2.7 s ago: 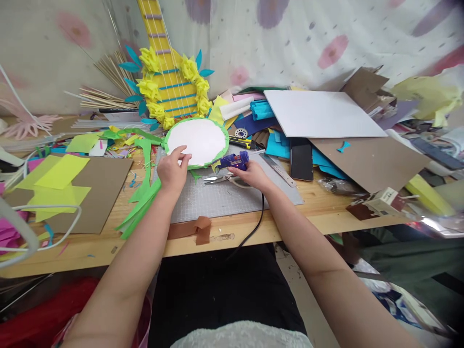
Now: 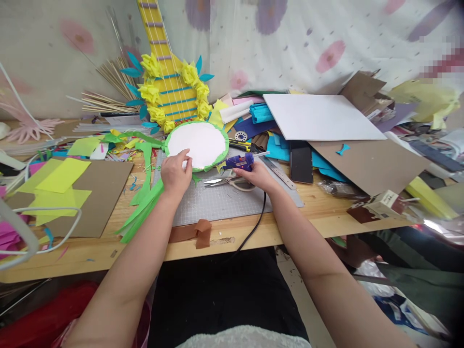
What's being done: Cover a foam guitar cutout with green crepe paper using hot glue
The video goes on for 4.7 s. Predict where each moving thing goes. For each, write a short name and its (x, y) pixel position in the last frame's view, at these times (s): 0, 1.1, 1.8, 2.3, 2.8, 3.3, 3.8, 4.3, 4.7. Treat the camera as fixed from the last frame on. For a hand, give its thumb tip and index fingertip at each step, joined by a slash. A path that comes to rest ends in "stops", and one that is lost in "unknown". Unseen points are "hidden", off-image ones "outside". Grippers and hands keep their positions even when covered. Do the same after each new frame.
blue hot glue gun: (243, 162) (262, 156) stops
left hand: (189, 161)/(190, 151) (191, 170)/(197, 158) stops
right hand: (232, 170)/(236, 172) (208, 175)/(209, 149) (206, 169)/(208, 161) (207, 170)/(208, 162) (209, 167)/(209, 162) (202, 170)/(207, 162) (203, 169)/(206, 163) (211, 171)/(206, 160) (207, 170)/(208, 165)

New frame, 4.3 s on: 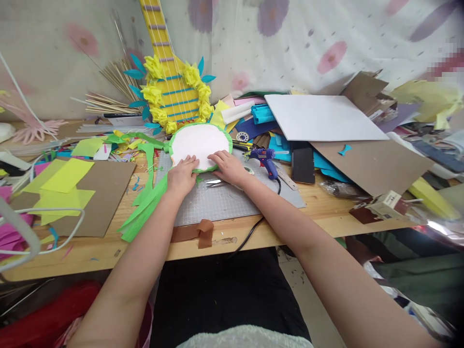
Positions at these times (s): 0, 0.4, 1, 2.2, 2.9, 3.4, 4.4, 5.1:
white foam guitar cutout with green crepe paper: (198, 149) (198, 149) (197, 149) (195, 148) (196, 148) (196, 148) (197, 148) (199, 138)
white-handled scissors: (218, 184) (218, 184) (233, 181) (224, 168) (223, 167) (225, 167) (226, 166) (228, 184)
left hand: (194, 172)/(201, 161) (194, 171)/(201, 161) (194, 171)/(193, 155) (180, 172)/(160, 151) (181, 171)/(161, 152) (182, 172)/(163, 154) (182, 173)/(167, 156) (183, 168)/(168, 146)
right hand: (213, 172)/(208, 160) (210, 171)/(210, 165) (246, 185)/(236, 176) (229, 174)/(230, 162) (230, 169)/(230, 161) (230, 173)/(232, 163) (231, 168)/(233, 161) (214, 169)/(215, 156)

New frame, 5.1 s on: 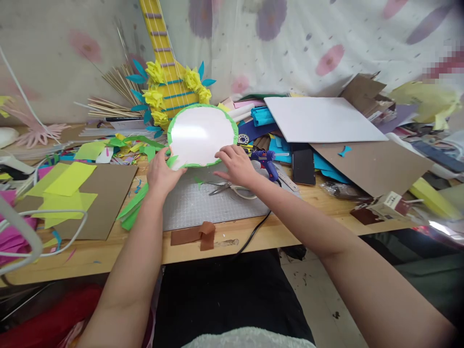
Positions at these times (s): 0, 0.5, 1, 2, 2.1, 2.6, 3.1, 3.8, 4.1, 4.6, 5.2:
white foam guitar cutout with green crepe paper: (199, 140) (201, 147) (202, 148) (200, 146) (201, 148) (202, 147) (176, 125) (138, 122) (131, 168) (128, 183) (128, 184)
left hand: (184, 170)/(169, 149) (185, 171)/(175, 156) (188, 172)/(178, 158) (187, 171)/(178, 157) (188, 172)/(180, 159) (186, 173)/(179, 159) (172, 159)/(150, 145) (150, 161)/(136, 154) (198, 181)/(196, 151) (197, 176)/(198, 166) (198, 171)/(197, 166)
right hand: (215, 171)/(215, 158) (209, 167)/(212, 163) (202, 168)/(209, 163) (236, 162)/(231, 165) (234, 164)/(231, 162) (228, 158)/(226, 151) (219, 160)/(214, 154) (208, 162)/(204, 158) (205, 149)/(204, 160) (215, 162)/(212, 157) (227, 165)/(221, 159)

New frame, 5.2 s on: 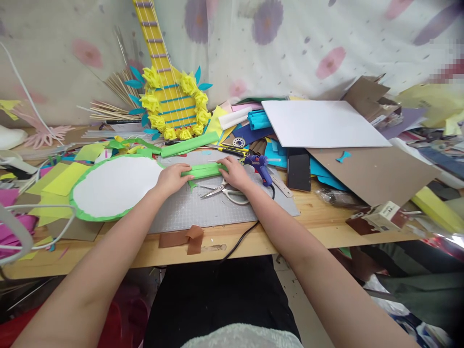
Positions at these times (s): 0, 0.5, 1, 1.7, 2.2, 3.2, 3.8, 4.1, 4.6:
white foam guitar cutout with green crepe paper: (122, 186) (121, 186) (106, 188) (100, 189) (95, 190) (96, 190) (100, 188) (103, 188) (109, 187)
white-handled scissors: (224, 189) (224, 188) (227, 187) (233, 189) (238, 189) (230, 186) (226, 185) stops
left hand: (191, 175)/(191, 169) (200, 180)/(198, 170) (183, 184)/(181, 181) (197, 180)/(194, 178) (190, 181)/(188, 180) (190, 184)/(189, 183) (194, 182)/(193, 181) (198, 183)/(196, 181) (201, 182)/(199, 181)
right hand: (221, 169)/(216, 163) (241, 197)/(233, 185) (245, 194)/(232, 181) (250, 197)/(243, 190) (237, 199)/(244, 188) (228, 196)/(238, 187) (226, 196)/(235, 187) (225, 194)/(234, 186) (220, 196)/(231, 186)

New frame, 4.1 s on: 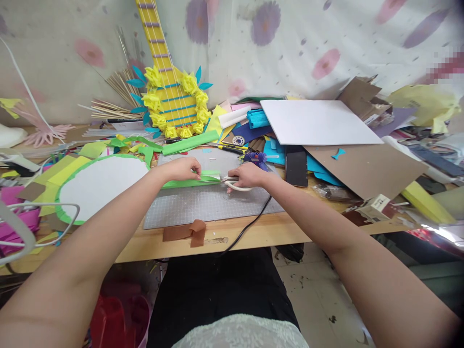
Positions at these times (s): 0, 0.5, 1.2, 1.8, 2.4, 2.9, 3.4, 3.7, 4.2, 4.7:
white foam guitar cutout with green crepe paper: (109, 184) (114, 182) (111, 182) (109, 181) (112, 182) (116, 179) stops
white-handled scissors: (226, 181) (225, 182) (225, 183) (214, 184) (216, 184) (209, 181) (210, 180) (205, 180) (203, 182) (196, 183)
left hand: (199, 179)/(197, 177) (203, 178)/(200, 178) (198, 180)/(195, 178) (190, 179)/(188, 179) (191, 177)/(190, 177) (195, 175)/(193, 175) (187, 177)/(184, 177) (182, 179)/(178, 179) stops
right hand: (226, 190)/(235, 183) (221, 192)/(231, 183) (222, 193)/(231, 182) (209, 193)/(219, 182) (210, 193)/(221, 182) (204, 191)/(215, 180) (207, 191)/(217, 179) (202, 191)/(211, 179) (197, 191)/(206, 180) (189, 191)/(201, 181)

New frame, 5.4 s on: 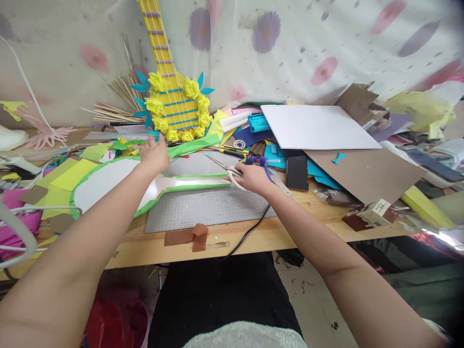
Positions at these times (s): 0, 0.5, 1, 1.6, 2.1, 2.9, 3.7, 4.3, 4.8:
white foam guitar cutout with green crepe paper: (120, 184) (124, 184) (119, 167) (117, 169) (117, 167) (117, 168) (115, 167) (116, 167) (130, 169)
white-handled scissors: (229, 171) (238, 174) (234, 184) (225, 184) (226, 184) (217, 184) (215, 184) (206, 182) (219, 184)
left hand: (173, 156)/(161, 136) (205, 184)/(211, 169) (197, 179)/(200, 176) (197, 176)/(198, 177) (196, 176)/(198, 177) (198, 176)/(198, 177) (185, 177)/(183, 177) (185, 175)/(185, 176) (203, 177)/(202, 178)
right hand: (226, 176)/(237, 176) (231, 174)/(240, 177) (234, 192)/(240, 182) (227, 191)/(232, 182) (229, 189)/(233, 182) (214, 189)/(220, 179) (215, 188)/(221, 180) (203, 189)/(211, 179) (215, 193)/(224, 184)

